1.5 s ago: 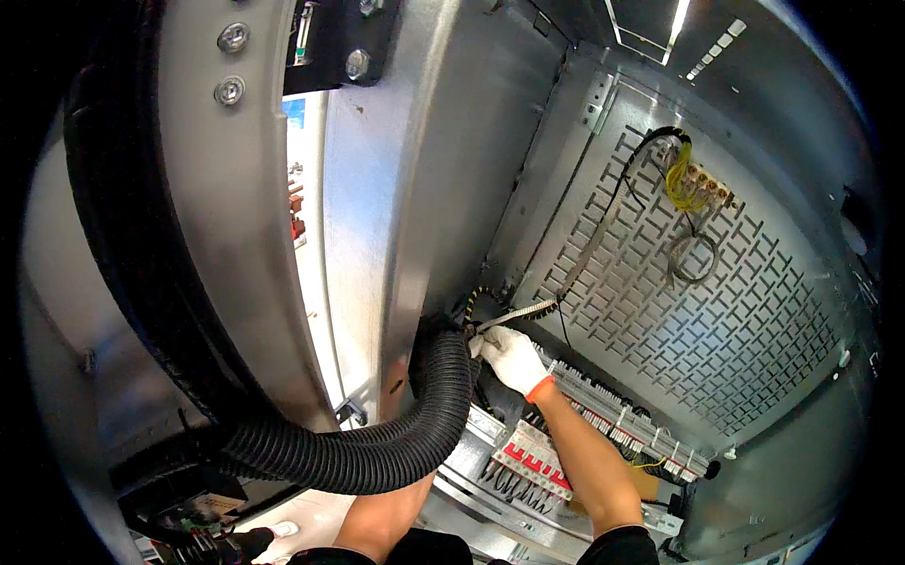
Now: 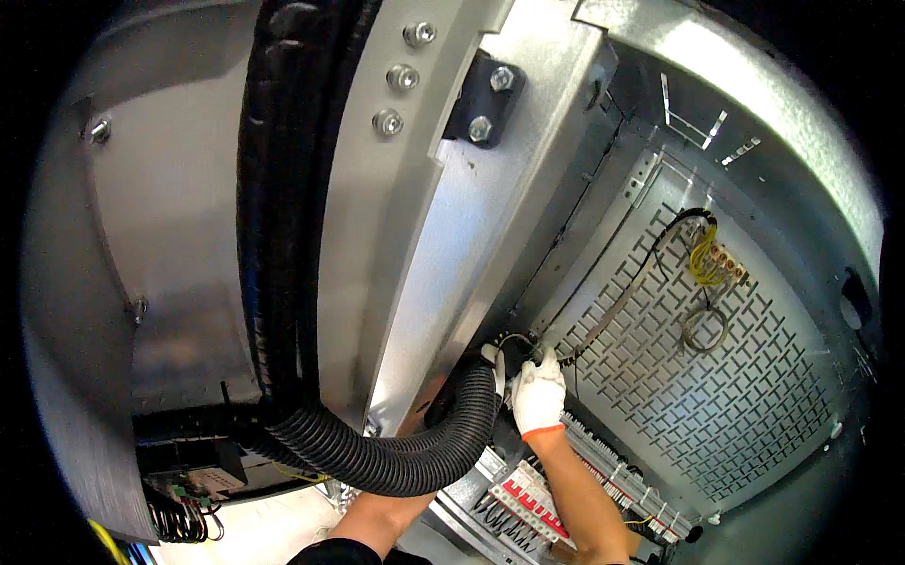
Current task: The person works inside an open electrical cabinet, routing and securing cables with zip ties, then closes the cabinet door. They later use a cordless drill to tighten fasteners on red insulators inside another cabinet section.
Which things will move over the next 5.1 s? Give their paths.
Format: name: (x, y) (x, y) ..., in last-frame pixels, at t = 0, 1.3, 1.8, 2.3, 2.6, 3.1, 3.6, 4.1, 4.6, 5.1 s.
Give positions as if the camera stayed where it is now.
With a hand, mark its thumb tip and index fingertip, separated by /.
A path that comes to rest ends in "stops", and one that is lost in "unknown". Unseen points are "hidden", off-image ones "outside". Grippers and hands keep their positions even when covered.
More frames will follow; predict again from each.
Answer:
left hand: (503, 353)/(500, 343) (500, 349)/(491, 331) (491, 366)/(483, 346) (490, 380)/(485, 361) (484, 380)/(478, 360) (487, 384)/(483, 364) (486, 389)/(483, 370) (490, 385)/(489, 367) (490, 358)/(492, 342) (500, 337)/(500, 341)
right hand: (522, 374)/(529, 370) (517, 361)/(528, 358) (507, 352)/(510, 350) (497, 342)/(490, 341) (486, 344)/(478, 341) (505, 339)/(507, 342) (510, 342)/(507, 348) (515, 335)/(511, 341) (518, 341)/(518, 342) (510, 333)/(503, 338)

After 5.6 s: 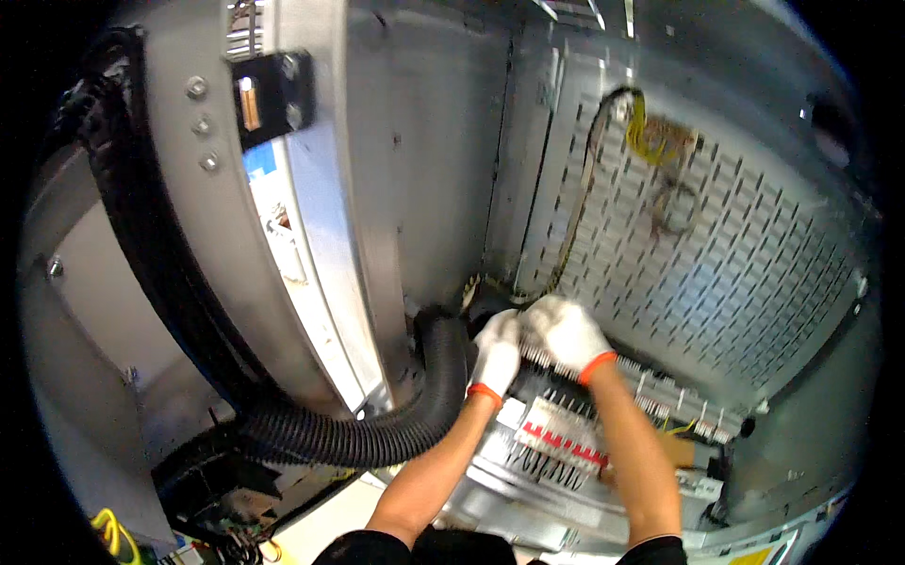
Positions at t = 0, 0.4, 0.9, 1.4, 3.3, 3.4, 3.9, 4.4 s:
left hand: (514, 323)/(517, 317) (490, 401)/(479, 388) (483, 318)/(461, 316) (470, 313)/(453, 310) outside outside outside outside
right hand: (537, 317)/(538, 318) (610, 450)/(607, 446) (653, 532)/(655, 527) (643, 518)/(644, 513) outside outside outside outside

